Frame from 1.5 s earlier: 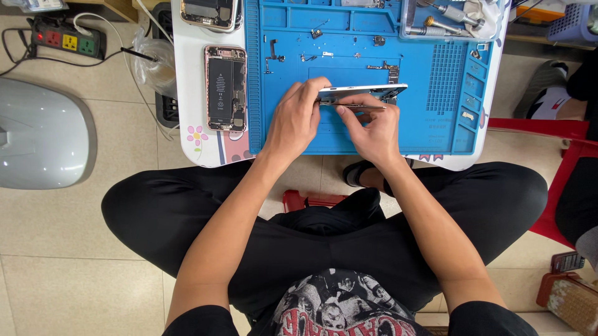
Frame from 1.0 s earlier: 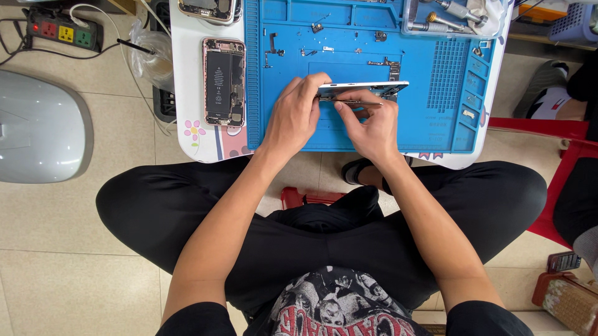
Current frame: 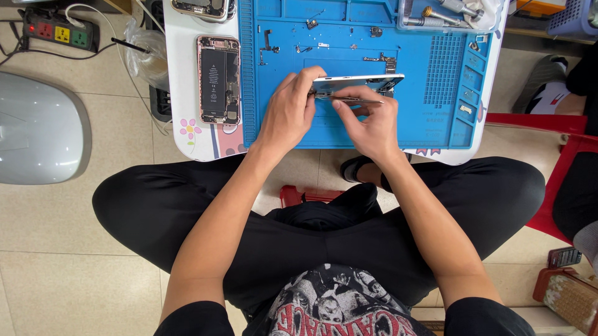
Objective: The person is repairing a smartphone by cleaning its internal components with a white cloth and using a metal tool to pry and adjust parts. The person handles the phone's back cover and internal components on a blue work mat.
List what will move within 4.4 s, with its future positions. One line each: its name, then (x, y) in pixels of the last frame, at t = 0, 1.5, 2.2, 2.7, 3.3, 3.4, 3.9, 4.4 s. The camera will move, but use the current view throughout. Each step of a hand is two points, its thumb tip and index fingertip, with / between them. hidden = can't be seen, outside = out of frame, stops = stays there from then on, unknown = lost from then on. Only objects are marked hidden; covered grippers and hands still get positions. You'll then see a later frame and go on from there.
metal tweezers: (357, 100) (418, 91) stops
gray precision screwdriver: (453, 5) (453, 5) outside (368, 72) (326, 73) stops
left hand: (308, 97)/(323, 76) (313, 96)/(318, 64) (312, 98)/(319, 61) (310, 99)/(319, 64) stops
right hand: (337, 99)/(335, 94) (467, 32)/(469, 19) (474, 0)/outside (376, 58)/(375, 68) (324, 69)/(332, 73) stops

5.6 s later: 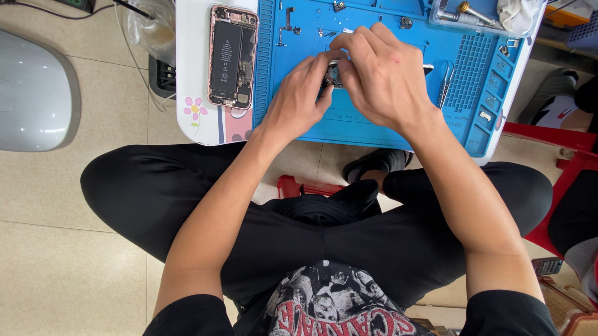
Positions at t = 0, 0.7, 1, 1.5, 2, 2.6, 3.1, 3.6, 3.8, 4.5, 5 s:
silver phone back housing: (377, 73) (377, 72) (378, 72) (379, 72) (382, 64) (427, 81) (431, 89) (437, 79) (444, 84) (443, 76) (441, 82)
gray precision screwdriver: (342, 62) (340, 60) (341, 58) (344, 62) (479, 90) (395, 141) (393, 148) (422, 136) stops
left hand: (327, 86)/(339, 59) (326, 87)/(334, 61) (326, 87)/(339, 59) (328, 86)/(339, 61) (336, 76)/(339, 39) (368, 111)/(387, 66) (367, 105)/(395, 63) (380, 88)/(402, 47) (387, 90)/(410, 56) stops
right hand: (348, 56)/(339, 48) (337, 54)/(332, 42) (335, 52)/(336, 48) (340, 54)/(336, 40) (512, 79)/(491, 83) (376, 120)/(375, 116) (379, 124)/(377, 125) (405, 114)/(403, 113) (402, 115)/(407, 114) (420, 111)/(411, 111) (406, 113)/(407, 119)

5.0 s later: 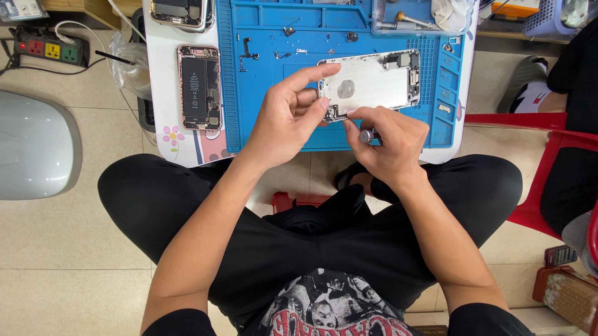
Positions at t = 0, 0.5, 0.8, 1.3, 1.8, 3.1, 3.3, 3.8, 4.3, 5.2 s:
silver phone back housing: (369, 84) (380, 90) (390, 91) (381, 86) (378, 76) (329, 88) stops
metal tweezers: (398, 98) (398, 98) (398, 98) (398, 98) (398, 98) (398, 98) (398, 98) (398, 98) (398, 98) (410, 100)
gray precision screwdriver: (366, 133) (368, 141) (373, 145) (355, 140) (364, 124) (376, 88) (411, 68) outside (424, 13) (423, 9)
left hand: (327, 100)/(340, 67) (328, 105)/(345, 74) (328, 106)/(349, 79) (325, 107)/(343, 87) (319, 100)/(334, 80) (282, 99)/(293, 76) (285, 96)/(295, 71) stops
right hand: (350, 115)/(351, 121) (353, 119)/(351, 121) (358, 125)/(355, 126) (349, 122)/(339, 125) (349, 118)/(344, 110) (364, 86)/(363, 80) (399, 68)/(388, 58) outside (425, 16)/(425, 3) (416, 106)/(407, 90)

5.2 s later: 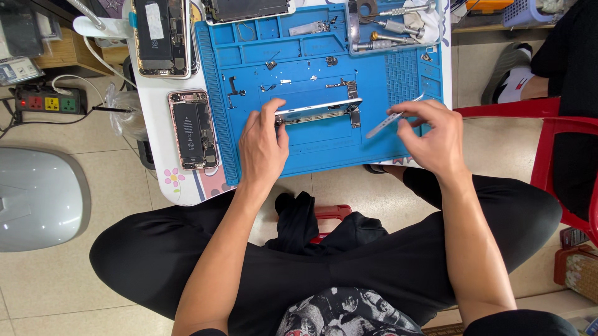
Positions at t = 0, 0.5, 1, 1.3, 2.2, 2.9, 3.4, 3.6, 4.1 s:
metal tweezers: (394, 116) (419, 94) (419, 94) (419, 94) (327, 140) (309, 129) stops
left hand: (278, 127)/(283, 103) (279, 128)/(282, 101) (279, 128)/(282, 100) (279, 128)/(282, 100) (275, 128)/(275, 87) (273, 130)/(274, 95) stops
right hand: (400, 121)/(390, 108) (405, 86)/(405, 82) (406, 85)/(403, 85) (407, 85)/(404, 86) (312, 135)/(309, 135) (295, 129)/(293, 127) stops

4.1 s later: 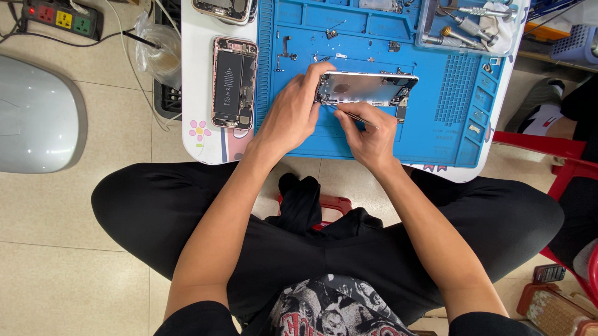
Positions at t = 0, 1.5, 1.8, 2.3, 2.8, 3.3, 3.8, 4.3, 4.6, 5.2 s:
metal tweezers: (353, 116) (356, 113) (363, 117) (458, 107) (434, 99) stops
gray precision screwdriver: (469, 26) (469, 26) (469, 26) (469, 26) (469, 26) (469, 26) (472, 22) (448, 28) (357, 83) (346, 84)
right hand: (338, 111)/(339, 107) (341, 109)/(340, 107) (346, 110)/(343, 109) (446, 100)/(444, 88) (419, 127)/(426, 96) (479, 37)/(485, 28) (478, 31)/(484, 19) (461, 15)/(460, 14) (348, 87)/(345, 89) (338, 82)/(344, 81)

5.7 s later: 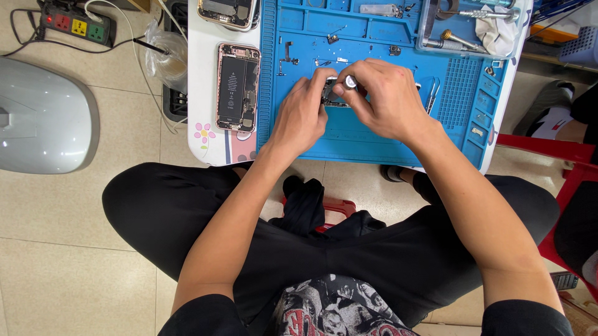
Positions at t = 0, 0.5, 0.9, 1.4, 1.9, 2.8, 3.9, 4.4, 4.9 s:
gray precision screwdriver: (347, 86) (343, 83) (328, 84) hidden hidden hidden hidden hidden hidden
left hand: (315, 108)/(333, 77) (315, 107)/(333, 82) (314, 106)/(322, 97) (314, 106)/(318, 100) (315, 106)/(318, 100) (314, 108)/(325, 78) stops
right hand: (339, 84)/(344, 86) (335, 84)/(347, 84) (328, 76)/(326, 78) (325, 74)/(329, 77) (325, 78)/(331, 80) (336, 75)/(329, 75) (336, 74)/(329, 76) (334, 75)/(328, 77) (330, 78)/(331, 77)

